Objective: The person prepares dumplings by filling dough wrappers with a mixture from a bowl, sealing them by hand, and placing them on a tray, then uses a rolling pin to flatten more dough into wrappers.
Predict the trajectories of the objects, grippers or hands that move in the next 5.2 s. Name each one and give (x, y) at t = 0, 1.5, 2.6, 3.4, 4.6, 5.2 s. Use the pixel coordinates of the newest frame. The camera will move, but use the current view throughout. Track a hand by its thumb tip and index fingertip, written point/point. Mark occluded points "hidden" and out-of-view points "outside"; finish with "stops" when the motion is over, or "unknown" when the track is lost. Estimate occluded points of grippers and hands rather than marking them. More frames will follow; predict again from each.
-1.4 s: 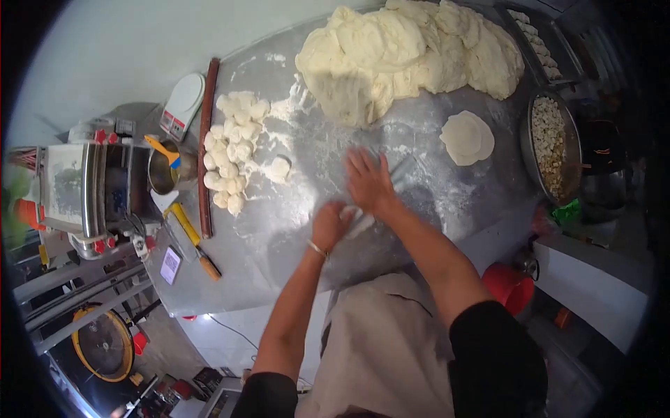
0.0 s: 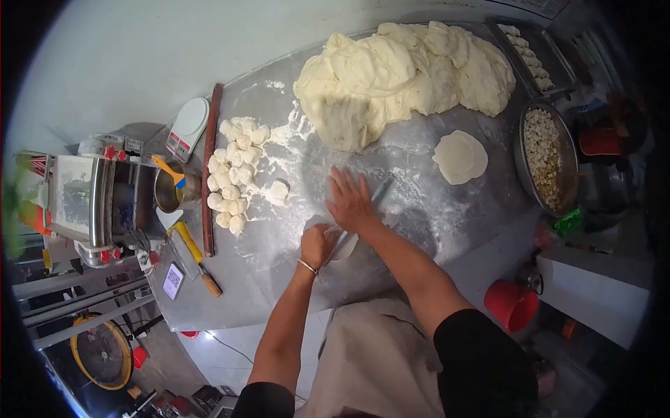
metal rolling pin: (361, 212) (358, 206) (358, 164) stops
dumpling wrapper: (342, 243) (337, 234) (436, 221) (518, 207) (528, 185) (531, 188)
wooden spoon: hidden hidden (594, 173) (582, 184) (591, 173) (590, 188)
left hand: (338, 233)/(334, 229) (331, 226)/(330, 223) (438, 215)/(426, 196) (520, 212)/(513, 192) (527, 182)/(526, 176) (530, 183)/(529, 178)
right hand: (331, 204)/(334, 179) (321, 189)/(325, 166) (574, 166)/(573, 159) (585, 197)/(585, 187) (597, 187)/(592, 176) (591, 206)/(589, 200)

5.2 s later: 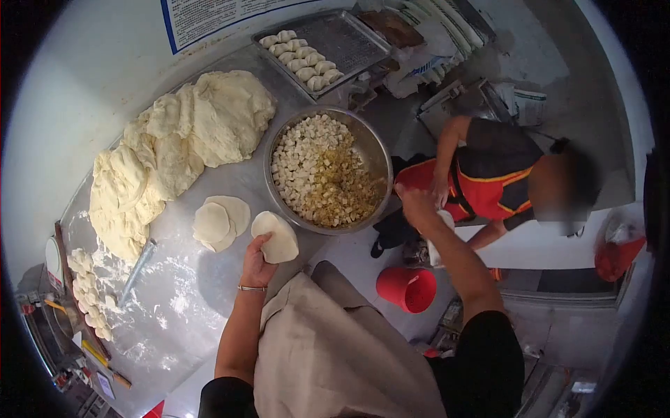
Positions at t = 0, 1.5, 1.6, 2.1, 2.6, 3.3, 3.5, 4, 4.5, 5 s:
dumpling wrapper: (275, 236) (281, 223) (294, 223) (311, 253) (308, 259) (315, 254) (313, 251) (318, 240) (340, 234) (353, 224)
wooden spoon: (387, 185) (374, 205) (375, 192) (363, 164) (378, 159) (380, 181) (378, 159) (386, 171) (389, 141) (390, 162)
left hand: (267, 234)/(274, 224) (275, 222)/(274, 211) (285, 222)/(281, 210) (306, 257)/(295, 241) (302, 265)/(292, 248) (309, 256)/(305, 241) (316, 255)/(306, 239) (310, 240)/(307, 227) (344, 237)/(326, 226) (345, 235)/(339, 221)
right hand: (406, 199)/(402, 191) (388, 202)/(383, 201) (383, 189)/(378, 187) (374, 160)/(371, 159) (386, 157)/(386, 155) (378, 172)/(378, 173) (392, 158)/(386, 155) (394, 167)/(394, 165) (396, 138)/(393, 137) (380, 161)/(373, 164)

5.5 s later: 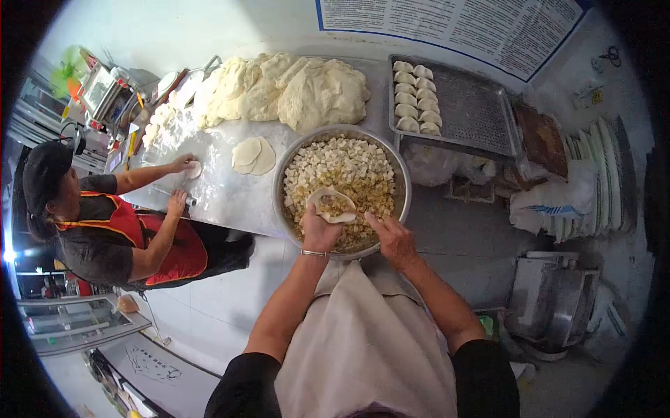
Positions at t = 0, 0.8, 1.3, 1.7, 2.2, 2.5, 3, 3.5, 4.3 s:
dumpling wrapper: (331, 205) (299, 213) (329, 207) (313, 203) (309, 204) (307, 206) (316, 215) (311, 213) (311, 221)
wooden spoon: (351, 211) (367, 220) (347, 212) (368, 216) (402, 228) stops
left hand: (310, 201)/(327, 192) (282, 205)/(298, 197) (310, 194)/(331, 188) (295, 194)/(313, 186) (290, 196)/(309, 187) (287, 199)/(307, 190) (320, 210)/(331, 201) (322, 227)/(320, 199) (321, 247)/(324, 189)
right hand: (385, 232)/(371, 215) (383, 230)/(379, 223) (383, 237)/(368, 219) (395, 233)/(381, 221) (341, 214)/(329, 201) (344, 215)/(338, 209) (325, 224)/(324, 215) (331, 222)/(336, 201) (331, 219)/(329, 208)

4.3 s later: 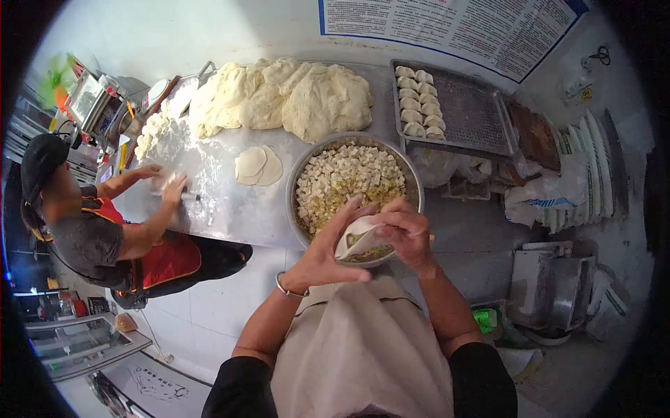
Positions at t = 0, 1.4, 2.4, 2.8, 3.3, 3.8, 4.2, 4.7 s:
dumpling wrapper: (362, 237) (381, 220) (453, 136) stops
wooden spoon: (430, 237) (430, 237) (430, 237) (430, 237) (430, 237) (401, 212) (374, 232) (382, 221)
dumpling wrapper: (162, 181) (162, 181) (162, 181) (162, 181) (240, 179) (234, 186) (271, 223) (379, 227)
left hand: (372, 262)/(367, 203) (374, 201)/(385, 200) (368, 168)/(359, 163) (288, 197)/(281, 196) (240, 194)/(226, 200) (221, 197)/(227, 187) (255, 229)/(264, 218) (328, 213)/(345, 203)
right hand: (375, 233)/(371, 221) (388, 208)/(384, 203) (452, 136)/(452, 127) (452, 138)/(450, 129) (419, 238)/(415, 216) (423, 223)/(420, 219) (390, 237)/(385, 235) (406, 239)/(399, 224)

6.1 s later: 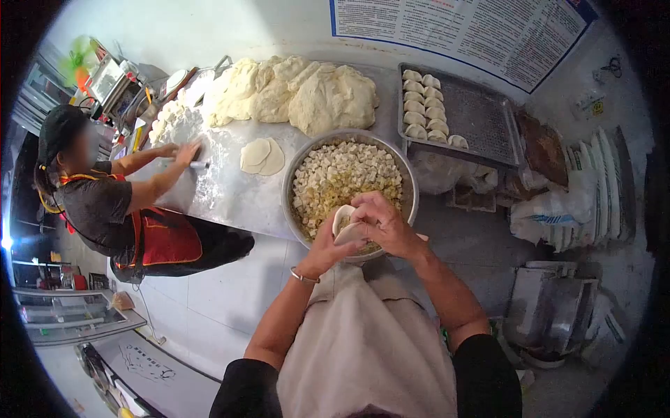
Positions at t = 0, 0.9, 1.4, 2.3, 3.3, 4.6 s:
dumpling wrapper: (348, 225) (354, 233) (358, 238) (353, 226) (467, 127) (457, 130)
dumpling wrapper: (256, 152) (256, 152) (256, 152) (256, 152) (256, 152) (265, 175)
left hand: (357, 233)/(355, 210) (371, 243)/(363, 215) (370, 246)/(371, 209) (341, 210)/(354, 207) (379, 169)/(375, 160) (268, 183)/(261, 170)
right hand: (355, 233)/(355, 219) (373, 234)/(372, 217) (371, 227)/(365, 225) (355, 222)/(353, 209) (464, 129)/(465, 121) (400, 239)/(397, 222)

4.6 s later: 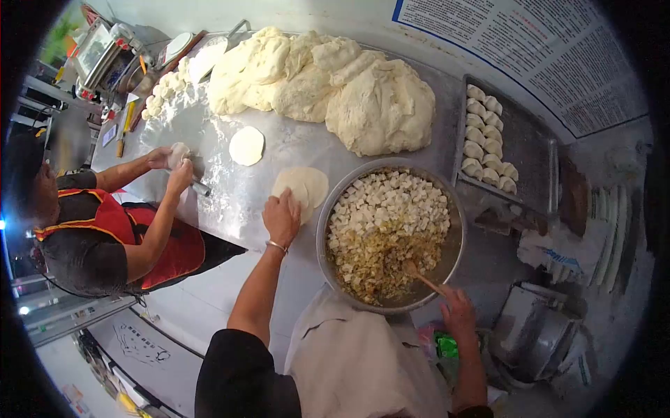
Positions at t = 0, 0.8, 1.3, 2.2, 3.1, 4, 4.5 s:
wooden spoon: (425, 280) (445, 261) (406, 272) (418, 286) hidden hidden hidden
dumpling wrapper: (290, 192) (288, 198) (307, 267) (379, 265) (402, 315) (419, 345) (426, 352)
stack of dough wrappers: (307, 188) (302, 209) stops
left hand: (294, 206)/(286, 188) (290, 210)/(283, 206) (292, 266)/(303, 252) (360, 262)/(378, 248) (412, 321)/(412, 294) (430, 352)/(433, 332) (428, 361)/(438, 323)
right hand: (442, 304)/(443, 287) (459, 288)/(461, 282) (423, 291)/(418, 283) (458, 319)/(449, 308) (410, 327)/(414, 316) (434, 353)/(441, 344) (441, 357)/(443, 344)

